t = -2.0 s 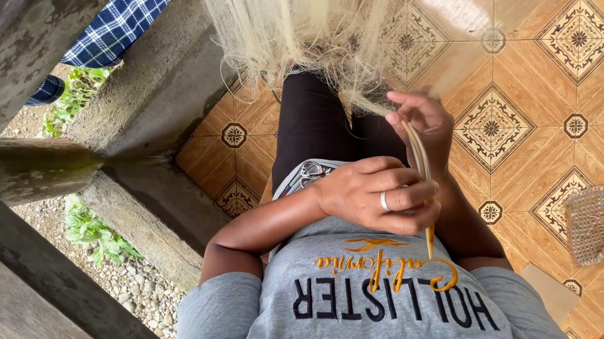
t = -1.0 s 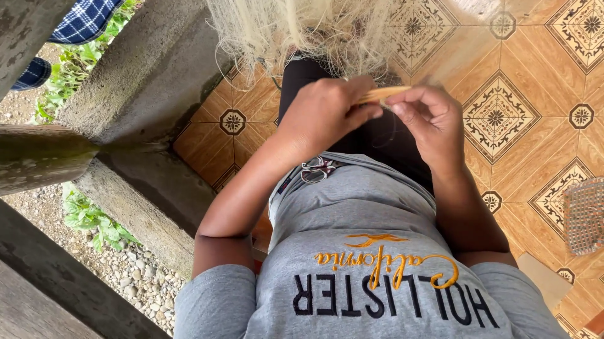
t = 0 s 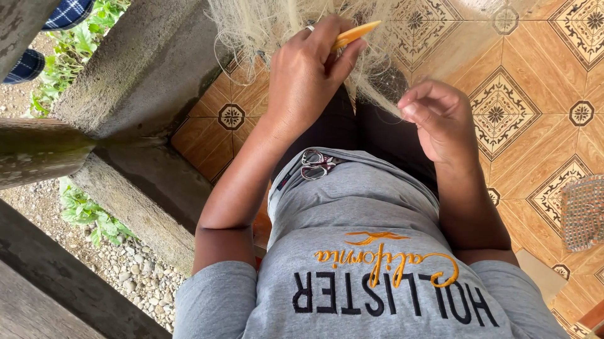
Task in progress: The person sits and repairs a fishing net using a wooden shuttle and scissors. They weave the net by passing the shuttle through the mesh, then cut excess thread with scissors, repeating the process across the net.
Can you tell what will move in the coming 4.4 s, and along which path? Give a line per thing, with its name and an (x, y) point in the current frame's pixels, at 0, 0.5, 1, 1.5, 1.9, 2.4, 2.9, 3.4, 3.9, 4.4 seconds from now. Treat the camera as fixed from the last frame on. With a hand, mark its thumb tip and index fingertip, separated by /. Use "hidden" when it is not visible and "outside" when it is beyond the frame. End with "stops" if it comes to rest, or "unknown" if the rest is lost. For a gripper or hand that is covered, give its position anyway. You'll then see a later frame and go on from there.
wooden netting shuttle: (338, 41) (335, 40) (324, 39) (311, 38) (301, 35) (313, 60) (335, 112) (320, 126) (324, 112) (320, 121)
pale nylon fishing net: (316, 28) (316, 28) (317, 26) (322, 27) (324, 28) (324, 25) (338, 9) outside outside outside
left hand: (361, 43)/(347, 31) (358, 41)/(343, 33) (351, 40)/(337, 30) (333, 36)/(320, 26) (322, 31)/(310, 25) (338, 61)/(334, 37) (373, 115)/(365, 82) (347, 141)/(346, 116) (352, 110)/(353, 84) (342, 116)/(338, 139)
right hand: (407, 109)/(407, 105) (413, 113)/(413, 108) (419, 114)/(420, 109) (427, 113)/(430, 109) (428, 113)/(430, 108) (409, 113)/(412, 106) (395, 113)/(398, 109) (407, 106)/(408, 102) (395, 117)/(397, 111) (401, 116)/(400, 112)

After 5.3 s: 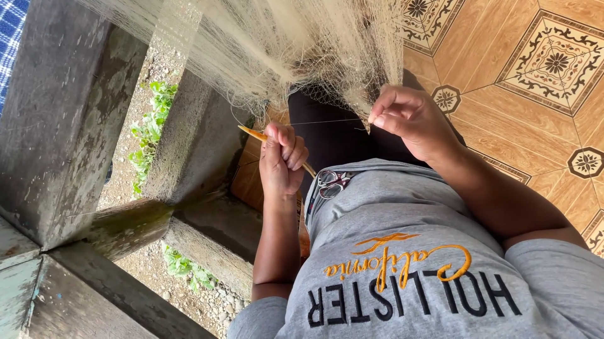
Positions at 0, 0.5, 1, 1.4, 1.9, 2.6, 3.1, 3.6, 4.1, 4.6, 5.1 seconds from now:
wooden netting shuttle: (279, 148) (280, 145) (305, 146) (320, 146) (317, 149) (313, 151) (324, 163) (295, 155) (326, 140) stops
pale nylon fishing net: (283, 49) (285, 50) (286, 53) (287, 57) (288, 56) (289, 56) (290, 55) stops
left hand: (268, 126)/(281, 144) (273, 129)/(272, 112) (337, 142)/(325, 121) (358, 152)/(348, 123) (355, 147)/(351, 134) (342, 137)/(344, 139) (357, 148)/(356, 143) (292, 157)/(291, 130) (330, 142)/(334, 131) stops
right hand: (373, 121)/(374, 119) (370, 122)/(370, 117) (369, 126)/(369, 121) (368, 130)/(366, 126) (365, 134)/(363, 130) (362, 137)/(361, 131) (368, 130)/(365, 127) (368, 126)/(367, 121) (367, 124)/(366, 120) (367, 129)/(365, 126) (365, 129)/(363, 126)

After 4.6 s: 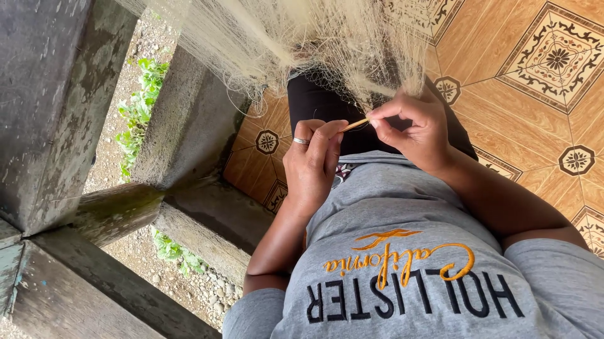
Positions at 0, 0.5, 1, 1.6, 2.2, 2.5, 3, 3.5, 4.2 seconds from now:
wooden netting shuttle: (332, 133) (331, 130) (334, 135) (365, 122) (414, 179) (404, 203) (312, 191) (344, 193) (337, 172)
pale nylon fishing net: (302, 40) (300, 40) (296, 36) (292, 39) (295, 51) (301, 54) (310, 54) stops
left hand: (338, 133)/(345, 122) (335, 131)/(342, 120) (340, 134)/(347, 125) (375, 128)/(380, 114) (436, 208)/(433, 219) (413, 234)/(419, 240) (300, 185)/(314, 178) (353, 194)/(359, 190) (373, 175)/(344, 131)
right hand: (373, 121)/(371, 118) (372, 121)/(370, 118) (369, 125)/(368, 121) (364, 132)/(367, 124) (376, 107)/(377, 105) (383, 102)/(383, 101) (382, 100)/(383, 100) (381, 102)/(384, 104) (372, 110)/(372, 106)

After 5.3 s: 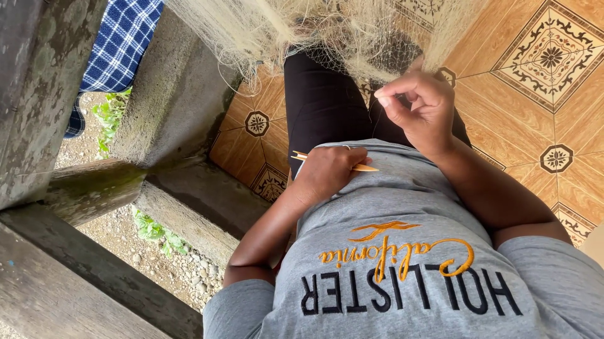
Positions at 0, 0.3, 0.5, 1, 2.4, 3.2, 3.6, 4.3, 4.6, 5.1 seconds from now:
wooden netting shuttle: (334, 163) (323, 156) (324, 151) (317, 143) (327, 158) (324, 130) (327, 126) (347, 121) (358, 120) (323, 164)
pale nylon fishing net: (319, 30) (318, 29) (319, 29) (316, 19) (307, 23) (308, 26) (311, 19) (310, 17) (313, 18) (316, 20)
left hand: (362, 166)/(358, 166) (355, 158)/(350, 146) (359, 154)/(347, 122) (352, 129)/(343, 114) (367, 162)/(358, 139) (341, 122)/(340, 108) (344, 118)/(340, 110) (367, 116)/(365, 105) (379, 123)/(382, 110) (317, 178)/(316, 177)
right hand: (378, 95)/(379, 92) (378, 95)/(382, 92) (379, 95)/(380, 90) (376, 99)/(376, 94) (376, 100)/(373, 96) (374, 100)/(371, 97) (374, 101)/(370, 98) (367, 111)/(367, 106) (362, 107)/(369, 101) (388, 77)/(388, 75)

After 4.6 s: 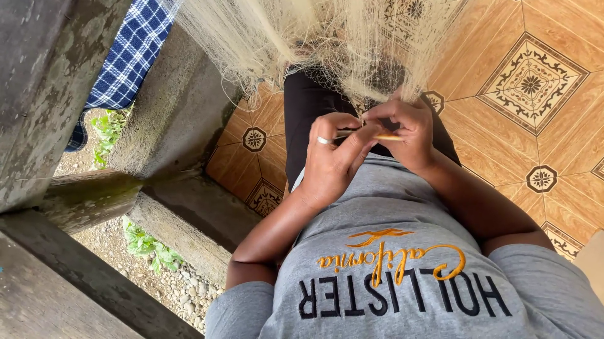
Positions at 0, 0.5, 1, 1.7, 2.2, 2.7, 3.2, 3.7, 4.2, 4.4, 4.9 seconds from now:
wooden netting shuttle: (357, 136) (324, 176) (324, 138) (309, 146) (307, 148) (312, 148) (325, 139) (325, 129) (332, 143) (329, 144) (324, 136)
pale nylon fishing net: (316, 40) (319, 41) (309, 45) (306, 51) (306, 48) (307, 47) (300, 54) (299, 55) (305, 53) stops
left hand: (377, 139)/(381, 127) (318, 189)/(317, 188) (337, 144)/(338, 111) (322, 135)/(329, 151) (303, 136)/(321, 151) (317, 134)/(332, 134) (364, 143)/(352, 116) (367, 137)/(356, 120) (365, 147)/(358, 144) (359, 147)/(354, 143) (357, 140)/(349, 128)
right hand: (360, 123)/(366, 117) (384, 96)/(384, 95) (386, 97)/(384, 94) (381, 104)/(380, 105) (374, 113)/(374, 112) (373, 117)/(370, 114) (367, 123)/(368, 120) (365, 121)/(366, 118) (375, 119)/(373, 120) (373, 121)/(372, 120) (369, 117)/(369, 115)

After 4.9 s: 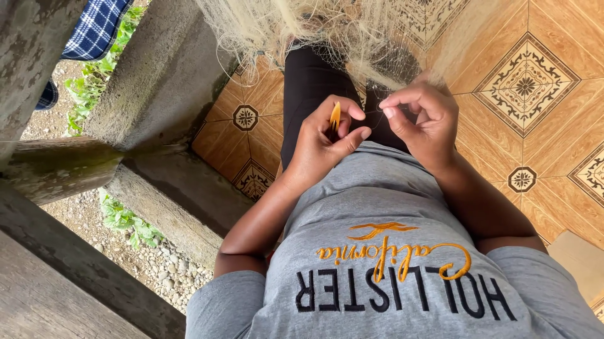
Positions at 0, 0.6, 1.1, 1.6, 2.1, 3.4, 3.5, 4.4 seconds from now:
wooden netting shuttle: (334, 122) (336, 136) (339, 145) (341, 148) (341, 151) (306, 112) (315, 105) (306, 124)
left hand: (369, 130)/(361, 116) (367, 135)/(360, 140) (364, 141)/(352, 156) (363, 146)/(351, 162) (361, 150)/(347, 166) (344, 91)/(326, 103) (351, 85)/(334, 94) (330, 118)/(337, 88)
right hand: (384, 107)/(383, 104) (385, 105)/(383, 103) (384, 108)/(382, 105) (385, 110)/(384, 107) (392, 109)/(385, 106) (379, 133)/(380, 129) (377, 131)/(379, 126) (397, 93)/(395, 91)

